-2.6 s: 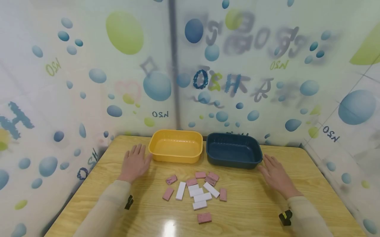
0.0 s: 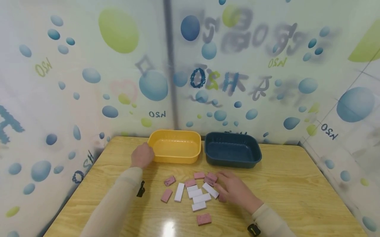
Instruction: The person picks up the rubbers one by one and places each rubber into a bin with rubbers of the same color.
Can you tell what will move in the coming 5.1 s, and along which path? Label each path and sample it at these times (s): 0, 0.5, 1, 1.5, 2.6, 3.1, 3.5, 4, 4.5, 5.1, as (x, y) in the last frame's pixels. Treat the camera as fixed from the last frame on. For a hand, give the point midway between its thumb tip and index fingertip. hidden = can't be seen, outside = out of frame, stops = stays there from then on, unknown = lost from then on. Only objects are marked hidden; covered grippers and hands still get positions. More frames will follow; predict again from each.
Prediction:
white rectangular eraser: (210, 190) (209, 190) (210, 189) (210, 189) (210, 188) (209, 176) (204, 167) (198, 156) (192, 152) (190, 151)
right hand: (212, 179) (212, 190) (212, 193) (212, 195) (214, 192) (212, 180) (206, 171) (199, 161) (194, 157) (192, 155)

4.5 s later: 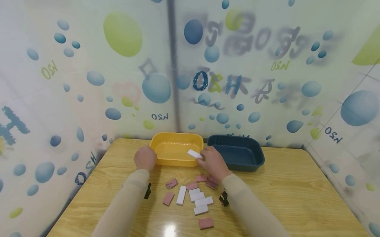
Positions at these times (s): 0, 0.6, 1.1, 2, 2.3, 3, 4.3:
right hand: (196, 159) (194, 158) (192, 155) (200, 162) (203, 166) (203, 182) (208, 203)

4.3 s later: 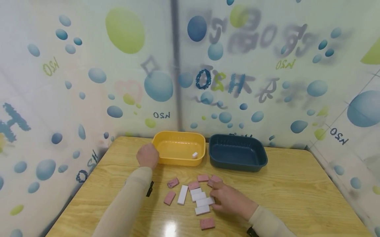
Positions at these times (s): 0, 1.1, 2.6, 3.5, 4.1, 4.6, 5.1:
white rectangular eraser: (205, 202) (205, 203) (205, 185) (205, 165) (203, 159) stops
right hand: (210, 203) (211, 204) (209, 185) (209, 169) (207, 164) (205, 163) (202, 161)

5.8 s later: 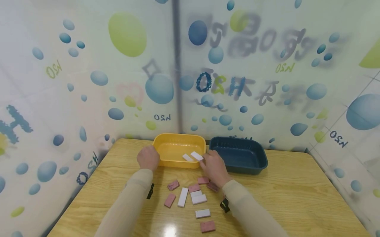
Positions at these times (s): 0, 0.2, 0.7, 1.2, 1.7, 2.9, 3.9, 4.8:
right hand: (199, 161) (198, 160) (196, 158) (195, 155) (198, 157) (203, 174) (201, 195) (202, 200)

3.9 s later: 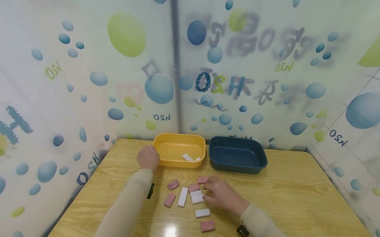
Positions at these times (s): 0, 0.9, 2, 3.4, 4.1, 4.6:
white rectangular eraser: (198, 199) (199, 198) (199, 197) (203, 174) (205, 164) (204, 160)
right hand: (200, 194) (202, 200) (202, 197) (207, 176) (207, 166) (207, 162)

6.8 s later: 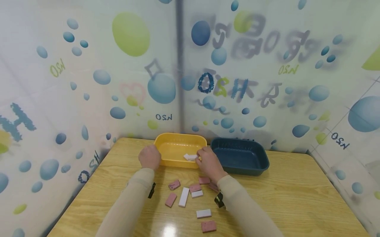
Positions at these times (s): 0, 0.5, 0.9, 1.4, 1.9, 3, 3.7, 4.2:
right hand: (194, 158) (190, 158) (191, 157) (194, 159) (194, 166) (198, 184) (199, 194) (200, 196)

